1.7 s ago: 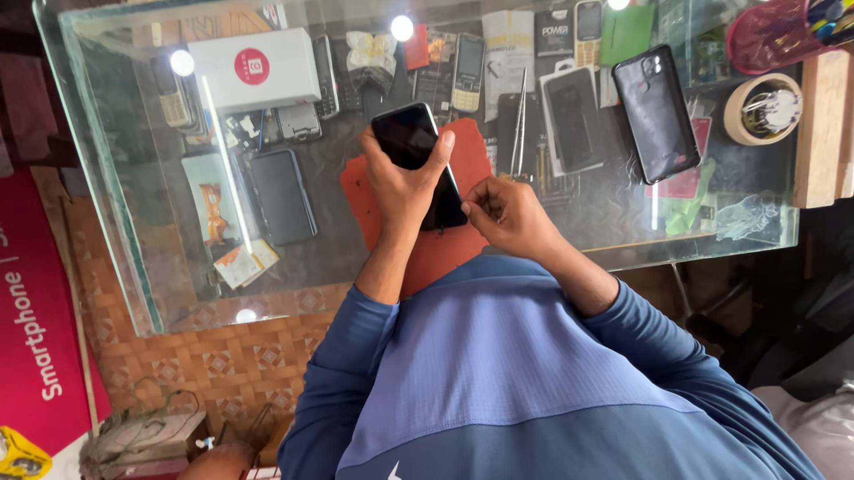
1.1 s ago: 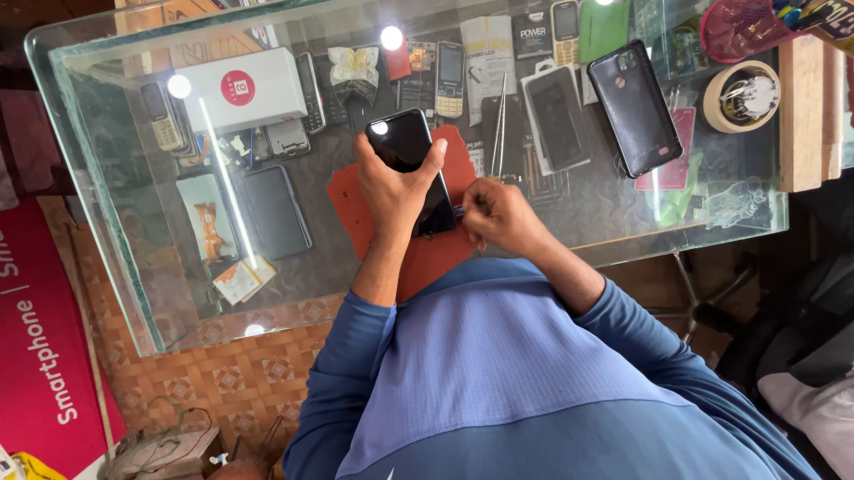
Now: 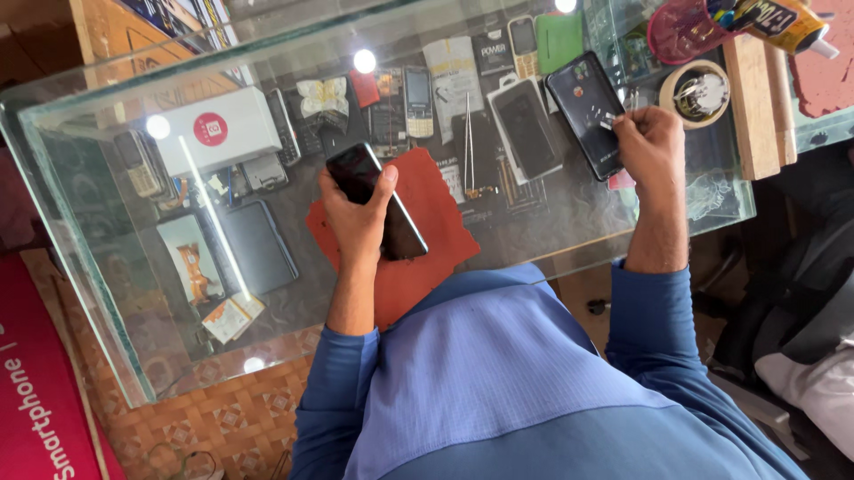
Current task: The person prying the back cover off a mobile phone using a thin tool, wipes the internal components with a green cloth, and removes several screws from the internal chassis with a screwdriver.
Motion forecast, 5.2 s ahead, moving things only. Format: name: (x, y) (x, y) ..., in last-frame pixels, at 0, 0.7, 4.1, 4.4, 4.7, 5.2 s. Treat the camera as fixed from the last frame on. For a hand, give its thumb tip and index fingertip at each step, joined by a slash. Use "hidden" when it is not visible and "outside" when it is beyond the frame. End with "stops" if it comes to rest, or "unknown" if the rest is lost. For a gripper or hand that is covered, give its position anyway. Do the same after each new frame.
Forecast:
light blue smartphone with black screen: (378, 203) (405, 225) (385, 238) (382, 238) (369, 246) (370, 245)
small SIM card tray: (607, 123) (534, 161) stops
metal tweezers: (470, 147) (463, 176) hidden hidden (449, 228) (431, 242)
left hand: (391, 174)/(357, 165) (413, 206)/(390, 197) (393, 219)/(369, 209) (385, 220)/(364, 211) (357, 233)/(342, 219) (364, 239)/(329, 227)
right hand: (618, 120)/(617, 126) (461, 190)/(477, 184) unknown

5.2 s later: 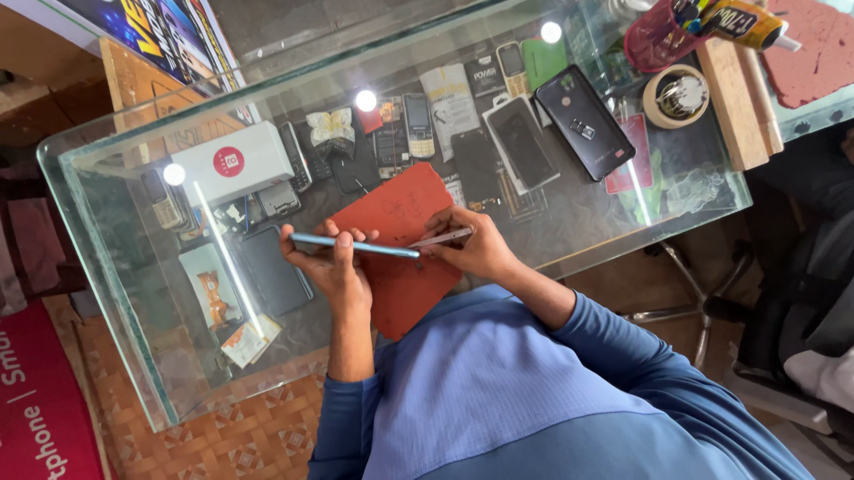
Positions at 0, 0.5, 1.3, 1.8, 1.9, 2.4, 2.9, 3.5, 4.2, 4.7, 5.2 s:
light blue smartphone with black screen: (355, 245) (352, 232) (333, 235) (322, 233) (321, 233) (321, 234) (316, 231) (317, 227) (318, 227) (323, 231) (324, 236)
metal tweezers: (443, 237) (446, 225) (421, 221) (411, 223) (410, 224) (415, 231) (413, 226) (417, 226) (411, 239) (414, 232) (407, 221)
left hand: (345, 235)/(296, 222) (343, 221)/(298, 208) (325, 219)/(273, 214) (314, 217)/(264, 212) (312, 217)/(262, 212) (310, 217)/(262, 213) (305, 215)/(257, 211) (307, 209)/(259, 206) (311, 206)/(266, 206) (313, 212)/(265, 211) (322, 218)/(268, 216)
right hand: (428, 249)/(432, 227) (425, 234)/(424, 227) (403, 231)/(406, 226) (392, 233)/(398, 228) (390, 234)/(396, 230) (393, 235)/(399, 234) (393, 230)/(400, 229) (396, 231)/(400, 229) (379, 230)/(391, 230) (386, 234)/(389, 225) (385, 230)/(384, 221)

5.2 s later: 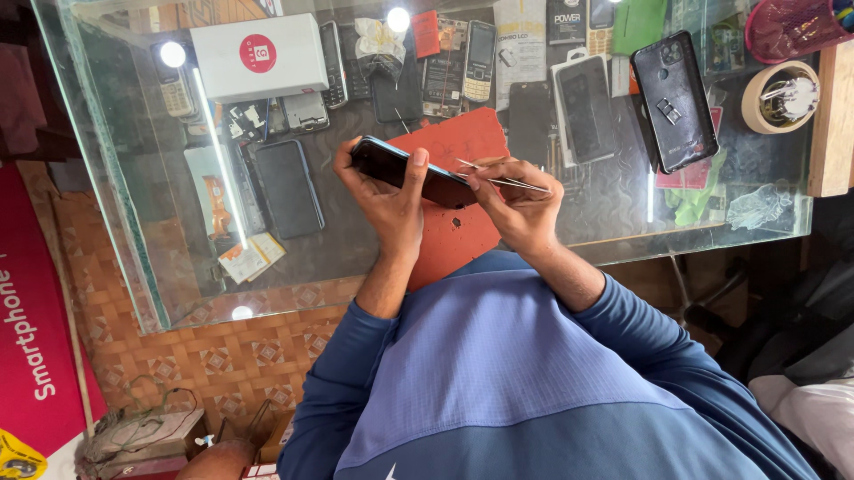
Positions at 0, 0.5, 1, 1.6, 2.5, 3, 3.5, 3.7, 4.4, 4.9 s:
light blue smartphone with black screen: (415, 173) (413, 175) (426, 175) (428, 176) (426, 177) (437, 180) (426, 185) (430, 186) (433, 183) (434, 180)
metal tweezers: (504, 179) (504, 199) (520, 182) (517, 189) (516, 208) (515, 160) (510, 198) (509, 206) (509, 214) (505, 219)
left hand: (419, 155)/(362, 139) (420, 153)/(363, 140) (432, 154)/(376, 139) (431, 155)/(379, 140) (437, 155)/(383, 142) (439, 161)/(385, 142) (417, 160)/(386, 153) (427, 163)/(394, 154) (434, 159)/(399, 151) (438, 156)/(402, 151)
right hand: (478, 182)/(481, 173) (470, 192)/(476, 189) (495, 182)/(496, 175) (491, 187)/(489, 180) (483, 189)/(484, 182) (493, 167)/(490, 158) (483, 197)/(480, 179) (476, 203)/(479, 192) (473, 197)/(480, 190) (482, 193)/(480, 186)

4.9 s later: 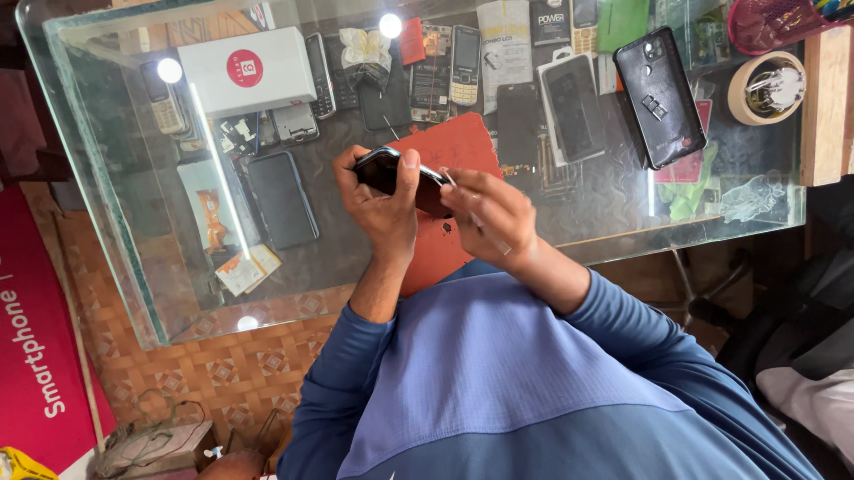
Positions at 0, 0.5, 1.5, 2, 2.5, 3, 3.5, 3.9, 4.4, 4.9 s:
light blue smartphone with black screen: (407, 181) (427, 187) (489, 214) (548, 176) (551, 181) (545, 186) (551, 180) (557, 202) (585, 205) (583, 193)
metal tweezers: (478, 217) (493, 184) (578, 171) (631, 185) (660, 197) (635, 219) (615, 220) (653, 217) (677, 248) (640, 236)
red-orange rubber work mat: (432, 203) (432, 203) (509, 201) (556, 191) (536, 193) stops
left hand: (411, 158)/(374, 154) (430, 167)/(386, 156) (504, 171)/(466, 155) (569, 160)/(515, 126) (575, 170)/(532, 146) (582, 186)/(538, 162) (582, 183)/(537, 160) (591, 206)/(546, 183) (616, 237)/(563, 184) (615, 206)/(570, 166)
right hand: (454, 192)/(451, 185) (466, 190)/(463, 179) (558, 160)/(564, 144) (610, 178)/(620, 165) (613, 179)/(626, 170) (595, 191)/(613, 186) (585, 184)/(606, 183) (598, 205)/(616, 201) (616, 228)/(632, 217) (605, 215)/(616, 204)

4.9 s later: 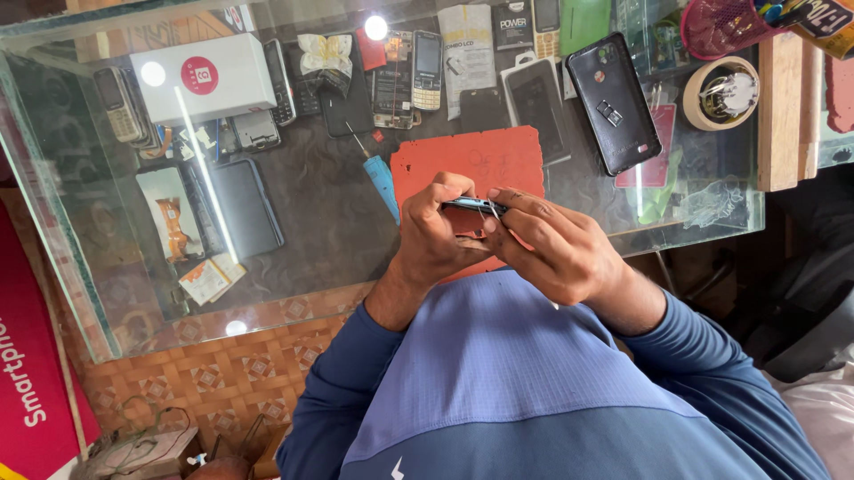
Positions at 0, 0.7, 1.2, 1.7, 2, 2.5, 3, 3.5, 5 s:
light blue smartphone with black screen: (472, 211) (476, 212) (481, 204) (496, 209) (457, 196) (433, 193) (447, 193) (439, 189) (410, 175)
metal tweezers: (520, 253) (531, 260) (515, 254) (572, 226) (577, 226) (545, 254) (519, 244) (545, 243) (521, 221)
left hand: (515, 221)/(456, 185) (518, 231)/(459, 190) (513, 215)/(463, 187) (516, 231)/(473, 176) (447, 212)/(419, 178) (398, 185)/(392, 160) (421, 181)/(431, 195) (412, 178)/(427, 167) (406, 163)/(417, 178)
right hand: (491, 233)/(495, 223) (490, 227)/(500, 226) (493, 220)/(496, 214) (513, 214)/(512, 198) (521, 200)/(526, 188) (495, 227)/(504, 225) (497, 200)/(503, 205) (493, 213)/(503, 211) (484, 195)/(490, 191)

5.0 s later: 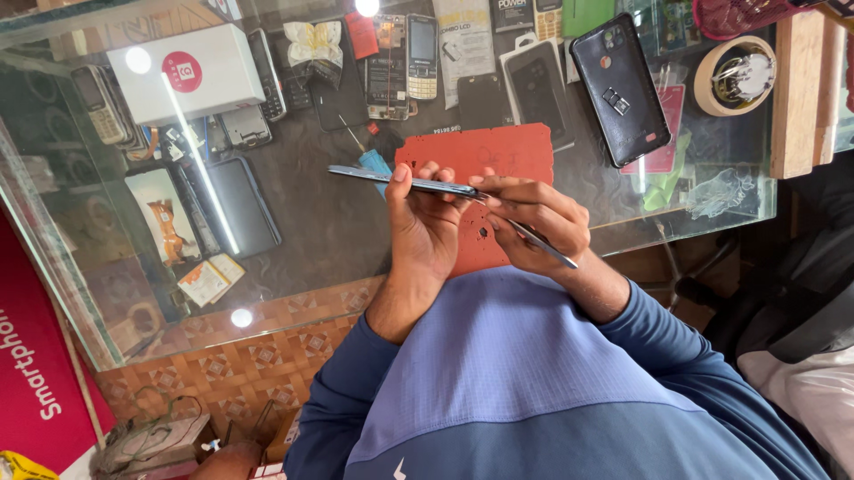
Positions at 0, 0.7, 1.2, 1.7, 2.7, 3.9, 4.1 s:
light blue smartphone with black screen: (407, 183) (415, 189) (433, 201) (434, 202) (411, 189) (426, 180) (421, 183)
metal tweezers: (528, 232) (538, 240) (546, 248) (578, 252) (541, 249) (528, 248) (523, 247)
left hand: (402, 168)/(415, 183) (396, 174)/(431, 187) (416, 186)/(452, 197) (436, 199)/(438, 175) (460, 191)/(400, 166) (493, 214)/(425, 163) (489, 202)/(423, 166)
right hand: (487, 203)/(494, 200) (480, 209)/(490, 202) (497, 204)/(506, 199) (514, 226)/(524, 222) (493, 222)/(503, 218) (473, 223)/(486, 214) (472, 217)/(481, 208)

